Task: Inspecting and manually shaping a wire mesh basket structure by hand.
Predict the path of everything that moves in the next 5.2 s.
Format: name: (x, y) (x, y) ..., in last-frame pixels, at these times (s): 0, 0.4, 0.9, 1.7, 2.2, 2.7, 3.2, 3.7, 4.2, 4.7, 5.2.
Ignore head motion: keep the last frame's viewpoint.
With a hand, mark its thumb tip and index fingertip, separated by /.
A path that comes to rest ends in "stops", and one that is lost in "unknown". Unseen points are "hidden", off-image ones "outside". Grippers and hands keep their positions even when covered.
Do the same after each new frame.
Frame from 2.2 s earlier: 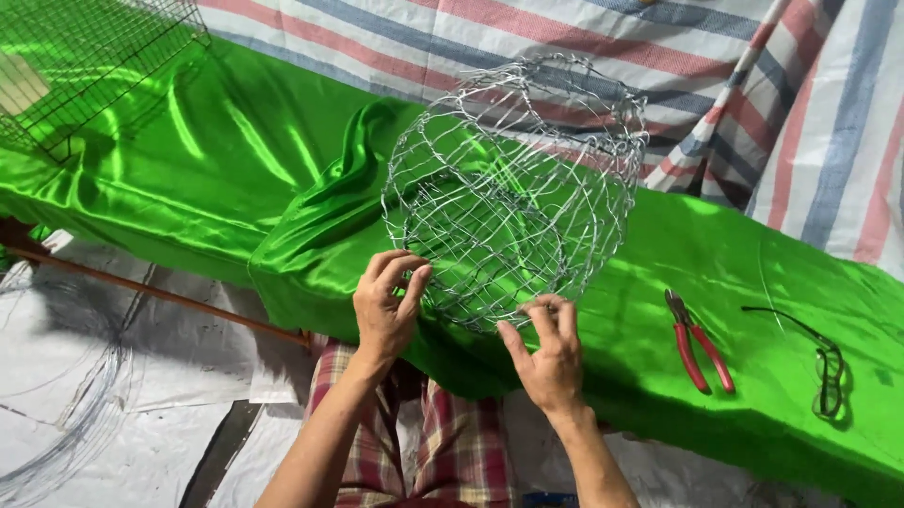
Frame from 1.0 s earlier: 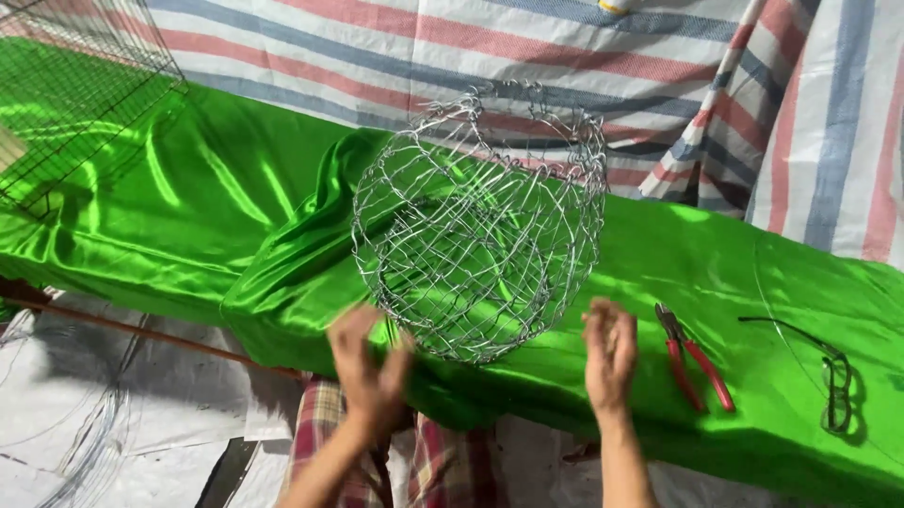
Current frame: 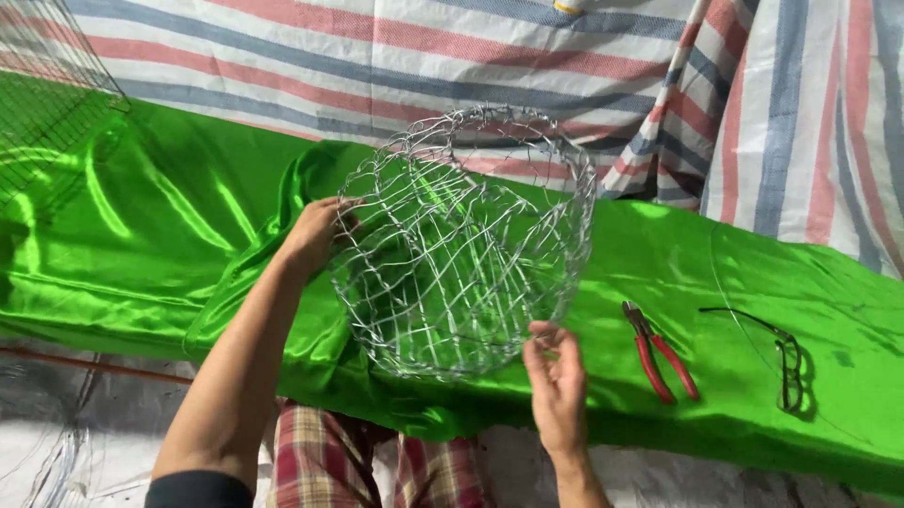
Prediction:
silver wire mesh basket: (463, 243) (452, 221) (448, 223) (452, 206) (448, 207) (448, 223) (456, 225) (471, 232) (462, 226) (471, 226) (446, 228)
left hand: (350, 202)/(359, 204) (307, 268)/(304, 253) (434, 349)/(415, 317) (473, 313)/(454, 294) (482, 311)/(451, 317) (473, 331)/(455, 310) (335, 227)/(316, 214) (348, 198)/(353, 186) (341, 200)/(348, 192) (332, 236)/(338, 237) (358, 258)/(353, 261)
right hand: (527, 344)/(530, 323) (531, 330)/(554, 295) (537, 309)/(529, 293) (546, 275)/(548, 250) (532, 277)/(527, 277) (547, 279)/(542, 271) (583, 239)/(553, 220) (582, 288)/(577, 273) (572, 283)/(541, 273) (635, 193)/(639, 160) (562, 146)/(545, 110)

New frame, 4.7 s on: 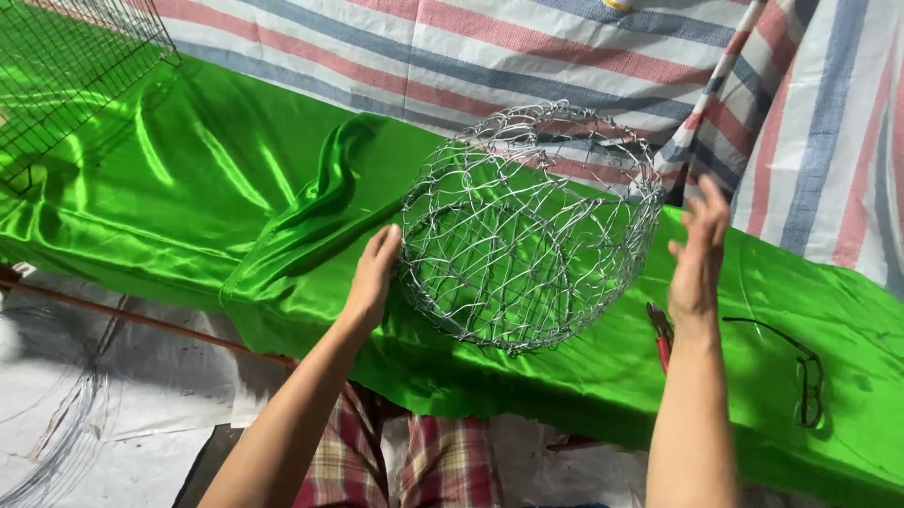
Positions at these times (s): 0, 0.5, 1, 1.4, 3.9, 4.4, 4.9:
silver wire mesh basket: (530, 226) (513, 226) (516, 231) (514, 237) (547, 257) (532, 237) (509, 231)
left hand: (395, 221)/(390, 224) (414, 245)/(401, 249) (418, 249)/(411, 245) (408, 263)/(414, 251) outside (388, 282)/(377, 259) (409, 303)/(408, 271)
right hand: (705, 209)/(701, 179) (643, 157)/(616, 122) (656, 165)/(629, 129) (650, 172)/(627, 137) (614, 320)/(617, 297) (619, 308)/(617, 300) (555, 361)/(568, 334)

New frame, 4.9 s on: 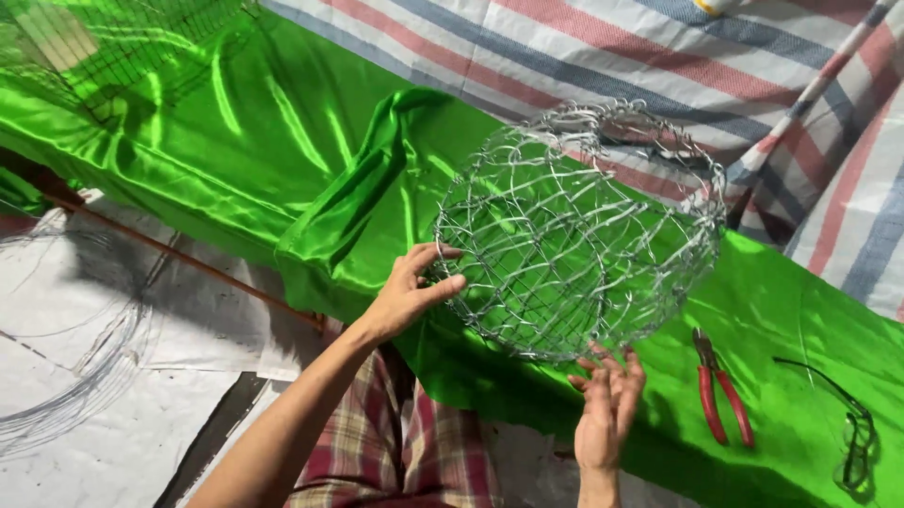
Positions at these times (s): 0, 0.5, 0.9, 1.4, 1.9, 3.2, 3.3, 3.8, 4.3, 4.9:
silver wire mesh basket: (576, 231) (590, 225) (587, 223) (608, 242) (573, 231) (577, 233) (567, 222) (563, 217) (559, 224) (571, 220)
left hand: (463, 286)/(463, 253) (476, 299)/(467, 256) (477, 290)/(462, 258) (478, 293)/(471, 255) (450, 258)/(441, 213) (455, 182)/(462, 159) (447, 162)/(456, 141) (469, 281)/(429, 225) (496, 323)/(480, 298) (560, 348)/(553, 351)
right hand: (597, 373)/(615, 348) (580, 360)/(616, 335) (580, 357)/(611, 343) (578, 373)/(611, 364) (546, 353)/(572, 343) (621, 364)/(661, 330) (598, 359)/(639, 328) (567, 363)/(595, 346) (584, 366)/(628, 356) (564, 358)/(580, 358)

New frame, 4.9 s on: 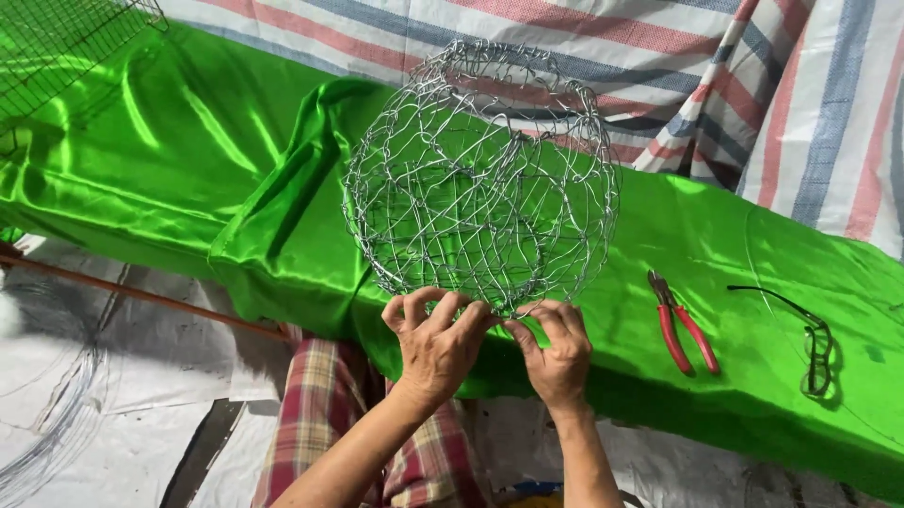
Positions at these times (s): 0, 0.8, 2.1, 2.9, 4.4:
silver wire mesh basket: (482, 181) (489, 210) (473, 171) (475, 176) (491, 173)
left hand: (491, 306)/(485, 311) (458, 327)/(456, 309) (433, 298)/(430, 283) (383, 272)/(375, 251) (441, 303)/(421, 289)
right hand: (503, 318)/(520, 316) (556, 336)/(571, 319) (467, 323)/(487, 302) (555, 323)/(578, 305) (480, 323)/(497, 327)

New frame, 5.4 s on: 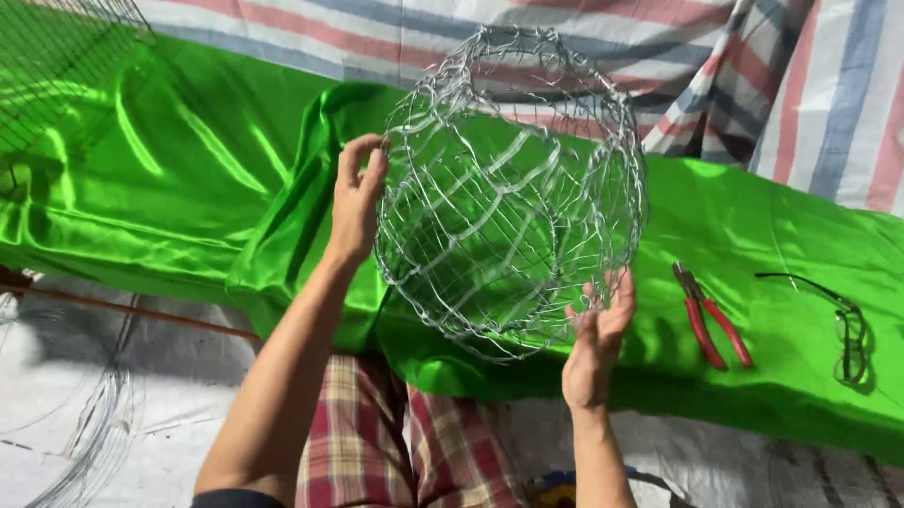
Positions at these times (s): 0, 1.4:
silver wire mesh basket: (511, 193) (491, 186)
left hand: (379, 155)/(379, 138) (463, 333)/(425, 297)
right hand: (593, 308)/(623, 268) (493, 346)/(520, 328)

